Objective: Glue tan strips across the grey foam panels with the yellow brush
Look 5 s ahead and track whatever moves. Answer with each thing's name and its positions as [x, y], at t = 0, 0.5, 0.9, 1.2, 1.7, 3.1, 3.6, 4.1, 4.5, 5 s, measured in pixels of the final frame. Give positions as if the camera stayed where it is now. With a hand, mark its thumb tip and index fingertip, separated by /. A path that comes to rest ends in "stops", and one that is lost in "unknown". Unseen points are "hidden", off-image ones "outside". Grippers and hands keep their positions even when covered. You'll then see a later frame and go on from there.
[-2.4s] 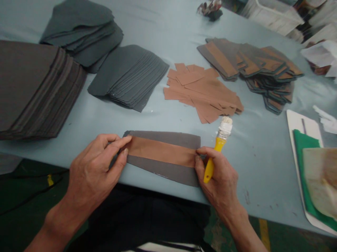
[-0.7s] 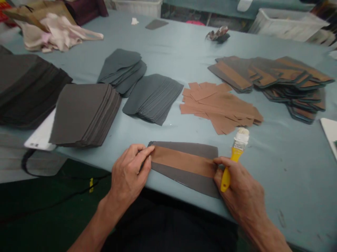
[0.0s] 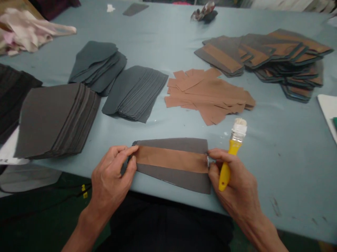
yellow glue brush: [232, 152] [238, 156] [193, 165] [188, 168] [197, 168] [199, 169] [202, 168] [174, 169] [194, 168] [202, 168]
left hand: [133, 157]/[137, 147] [133, 157]/[138, 147] [132, 158]/[137, 147] [131, 157]/[137, 147] [132, 156]/[137, 148] [172, 185]/[161, 150] [174, 182]/[161, 149] [174, 182]/[163, 149] [177, 183]/[167, 151] [180, 184]/[170, 151]
right hand: [213, 163]/[209, 156] [214, 164]/[215, 161] [175, 179]/[175, 173] [169, 185]/[171, 173] [176, 187]/[181, 169] [179, 189]/[184, 170] [182, 187]/[186, 169] [152, 193]/[159, 170] [172, 192]/[180, 168] [180, 189]/[188, 166]

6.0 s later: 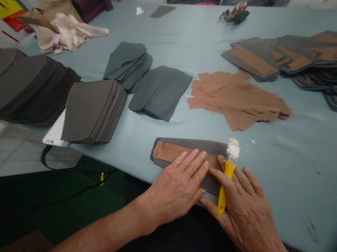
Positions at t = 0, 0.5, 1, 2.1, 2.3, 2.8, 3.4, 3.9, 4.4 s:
yellow glue brush: [228, 175] [228, 174] [228, 174] [211, 173] [206, 171] [193, 172] [206, 171] [232, 173] [225, 175]
left hand: [206, 191]/[208, 163] [189, 177]/[179, 148] [207, 190]/[201, 154] [194, 185]/[186, 151] [194, 184]/[182, 148] [190, 180]/[180, 148] stops
right hand: [203, 192]/[210, 169] [203, 192]/[210, 172] [202, 192]/[210, 172] [185, 192]/[194, 171] [181, 189]/[188, 168] [169, 190]/[176, 168] [179, 189]/[192, 167] [202, 190]/[215, 168] [196, 191]/[210, 169]

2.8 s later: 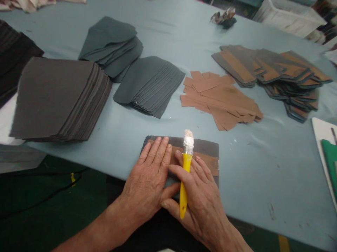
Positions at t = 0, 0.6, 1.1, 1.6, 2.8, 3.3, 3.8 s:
yellow glue brush: [186, 172] [197, 169] [220, 171] [214, 172] [239, 181] [232, 175] [232, 174]
right hand: [161, 192]/[168, 168] [171, 189]/[183, 166] [192, 188]/[204, 166] [187, 190]/[200, 168] [207, 193]/[223, 170] [205, 189]/[219, 166] [203, 187]/[213, 166]

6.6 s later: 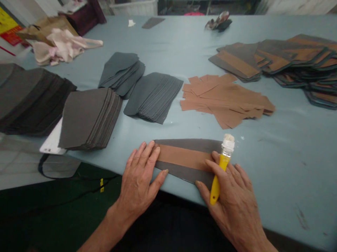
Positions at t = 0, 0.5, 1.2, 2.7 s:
yellow glue brush: [222, 167] [232, 164] [191, 164] [251, 164]
tan strip: [187, 157] [187, 157] [174, 174] [176, 195]
grey foam panel: [188, 161] [188, 161] [175, 175] [178, 194]
left hand: [162, 169]/[159, 148] [163, 170]/[159, 148] [143, 196]/[148, 191] [175, 187]/[186, 179]
right hand: [201, 178]/[205, 162] [206, 175]/[212, 160] [177, 179]/[177, 165] [215, 179]/[216, 168]

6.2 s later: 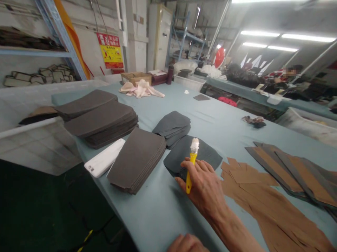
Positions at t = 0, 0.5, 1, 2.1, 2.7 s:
yellow glue brush: [192, 164] [180, 163] [186, 163] outside outside
dark green panel: [191, 155] [188, 155] [191, 158] outside outside
right hand: [180, 175]/[182, 167] [176, 170]/[176, 170] [178, 167]/[179, 169] outside outside

